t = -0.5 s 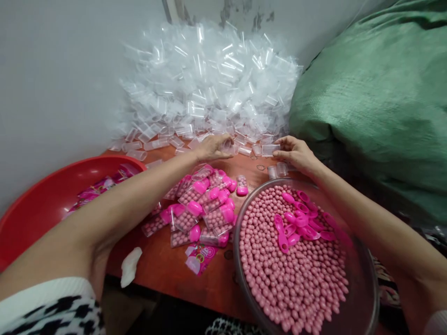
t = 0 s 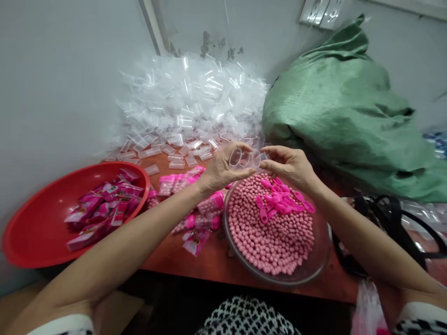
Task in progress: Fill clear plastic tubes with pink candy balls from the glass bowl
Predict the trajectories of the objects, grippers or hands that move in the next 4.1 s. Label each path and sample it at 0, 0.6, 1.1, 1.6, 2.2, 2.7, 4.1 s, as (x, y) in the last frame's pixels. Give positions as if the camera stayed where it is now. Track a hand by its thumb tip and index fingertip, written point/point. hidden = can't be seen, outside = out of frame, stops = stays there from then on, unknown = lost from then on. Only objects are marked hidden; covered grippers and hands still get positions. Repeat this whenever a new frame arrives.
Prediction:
clear plastic tube: (236, 158) (277, 210) (279, 205) (276, 210) (273, 216) (275, 218) (273, 224)
clear plastic tube: (245, 159) (288, 215) (282, 214) hidden hidden hidden hidden
clear plastic tube: (256, 159) (300, 222) (285, 223) hidden hidden hidden hidden
clear plastic tube: hidden (311, 229) (282, 233) hidden hidden hidden hidden
left hand: (255, 170)/(249, 154) (311, 255)/(298, 177) (266, 182)/(279, 176) (256, 192)/(261, 194) (273, 229)/(270, 226) (284, 231)/(271, 221) (278, 225)/(275, 214)
right hand: (258, 164)/(257, 153) (315, 255)/(287, 196) (274, 245)/(278, 208) (276, 226)/(271, 227) (274, 229)/(268, 203) (281, 232)/(273, 205) (306, 214)/(302, 209)

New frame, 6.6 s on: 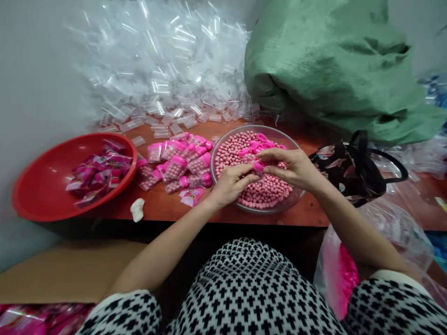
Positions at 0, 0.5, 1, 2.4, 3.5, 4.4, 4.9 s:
clear plastic tube: (251, 169) (252, 170) (250, 168) (250, 164) (253, 179) (253, 170) (250, 170)
pink plastic cap: (258, 167) (259, 168) (256, 166) (256, 161) (259, 178) (264, 167) (257, 167)
left hand: (260, 177)/(265, 173) (256, 174)/(261, 165) (254, 172)/(261, 163) (254, 169)/(257, 159) (257, 182)/(264, 177) (260, 174)/(261, 167) (253, 170)/(256, 164)
right hand: (259, 168)/(253, 161) (262, 172)/(256, 167) (260, 171)/(255, 164) (260, 165)/(251, 156) (263, 184)/(257, 181) (272, 167)/(265, 161) (253, 161)/(250, 166)

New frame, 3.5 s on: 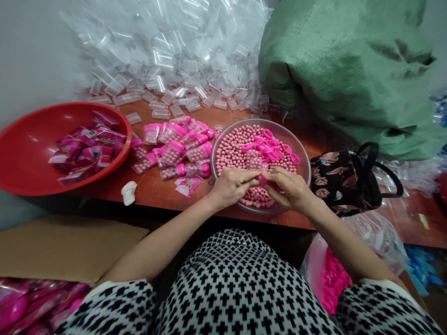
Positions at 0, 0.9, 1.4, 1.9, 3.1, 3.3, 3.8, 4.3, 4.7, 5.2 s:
clear plastic tube: (256, 179) (257, 169) (254, 169) (181, 126) (177, 132) stops
clear plastic tube: hidden hidden hidden (256, 167) (271, 184) (266, 173) (261, 168) (261, 169) (260, 174) (261, 178)
pink plastic cap: (263, 180) (269, 169) (262, 168) (187, 117) (186, 122) stops
pink plastic cap: hidden hidden hidden hidden hidden hidden (287, 148) (270, 167) (269, 172) (269, 178)
left hand: (260, 182)/(268, 179) (265, 175)/(266, 168) (258, 170)/(262, 164) (186, 122)/(183, 118) (268, 185)/(271, 180) (267, 176)/(266, 170) (268, 170)/(267, 167) (266, 173)/(269, 166) (266, 175)/(269, 171) (265, 179)/(272, 176)
right hand: (266, 186)/(261, 182) (280, 171)/(271, 162) (260, 162)/(255, 165) (264, 168)/(266, 168) (271, 191)/(275, 190) (277, 177)/(279, 175) (289, 149)/(289, 149) (272, 172)/(267, 161) (271, 178)/(268, 174) (271, 184)/(265, 181)

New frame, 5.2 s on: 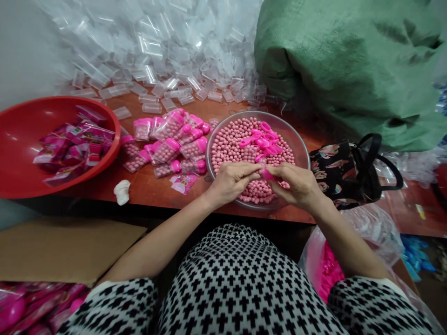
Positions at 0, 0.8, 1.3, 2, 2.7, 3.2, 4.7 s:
clear plastic tube: (258, 174) (259, 170) (254, 167) (183, 122) hidden hidden hidden
clear plastic tube: hidden hidden hidden (251, 156) (255, 155) (260, 163) (254, 152)
pink plastic cap: (266, 173) (269, 165) (263, 163) (192, 120) hidden hidden hidden
left hand: (262, 175)/(269, 171) (262, 171)/(267, 165) (256, 167)/(263, 161) (199, 120)/(198, 106) (259, 160)/(256, 158) (262, 169)/(260, 163) (259, 155)/(255, 149)
right hand: (269, 180)/(262, 177) (274, 165)/(261, 169) (262, 156)/(252, 164) (257, 155)/(260, 151) (257, 161)/(260, 151) (262, 171)/(265, 169) (265, 147)/(263, 146)

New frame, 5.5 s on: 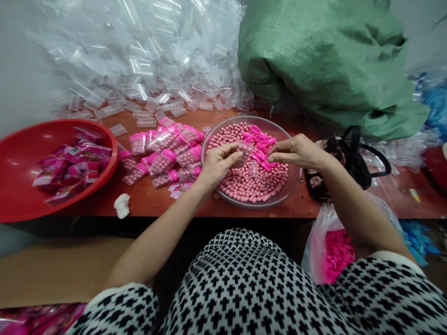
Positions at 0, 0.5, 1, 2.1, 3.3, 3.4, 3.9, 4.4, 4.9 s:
clear plastic tube: (244, 151) (244, 153) (245, 159) (240, 168) (237, 159) (236, 151) (165, 134) (164, 138) (164, 138)
clear plastic tube: (254, 168) (254, 168) (254, 168) (254, 168) (254, 168) (254, 168) (254, 169) (252, 154) (253, 164)
pink plastic cap: hidden (258, 151) (253, 154) (249, 165) (245, 153) (243, 142) (175, 126) stops
left hand: (248, 154)/(246, 148) (248, 153)/(247, 150) (250, 161)/(253, 155) (245, 169)/(252, 165) (242, 156)/(245, 151) (238, 147)/(239, 142) (179, 127)/(168, 118) (251, 161)/(254, 152) (251, 170)/(253, 162)
right hand: (265, 158)/(269, 158) (260, 154)/(259, 148) (255, 158)/(249, 151) (250, 170)/(252, 172) (242, 141)/(237, 153) (250, 126)/(239, 145) (251, 174)/(252, 164) (258, 142)/(258, 146) (260, 171)/(260, 174)

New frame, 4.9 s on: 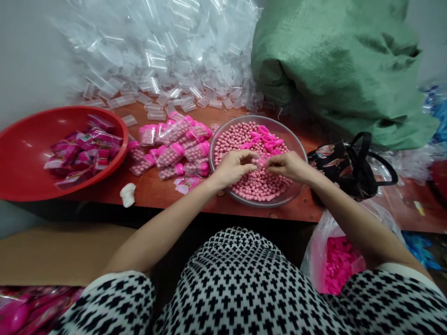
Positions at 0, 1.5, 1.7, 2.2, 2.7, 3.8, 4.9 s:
clear plastic tube: (260, 163) (258, 157) (257, 156) (257, 154) (258, 156) (254, 163) (256, 163)
pink plastic cap: hidden hidden hidden hidden (281, 160) (261, 158) (263, 158)
left hand: (257, 169)/(260, 161) (262, 160)/(260, 153) (262, 163)/(262, 152) (263, 160)/(262, 152) (263, 159)/(261, 152) (257, 167)/(263, 167) (260, 166)/(260, 167)
right hand: (266, 171)/(265, 174) (268, 154)/(267, 157) (269, 153)/(269, 153) (281, 152)/(276, 152) (279, 165)/(280, 163) (265, 166)/(270, 170) (263, 169)/(258, 151)

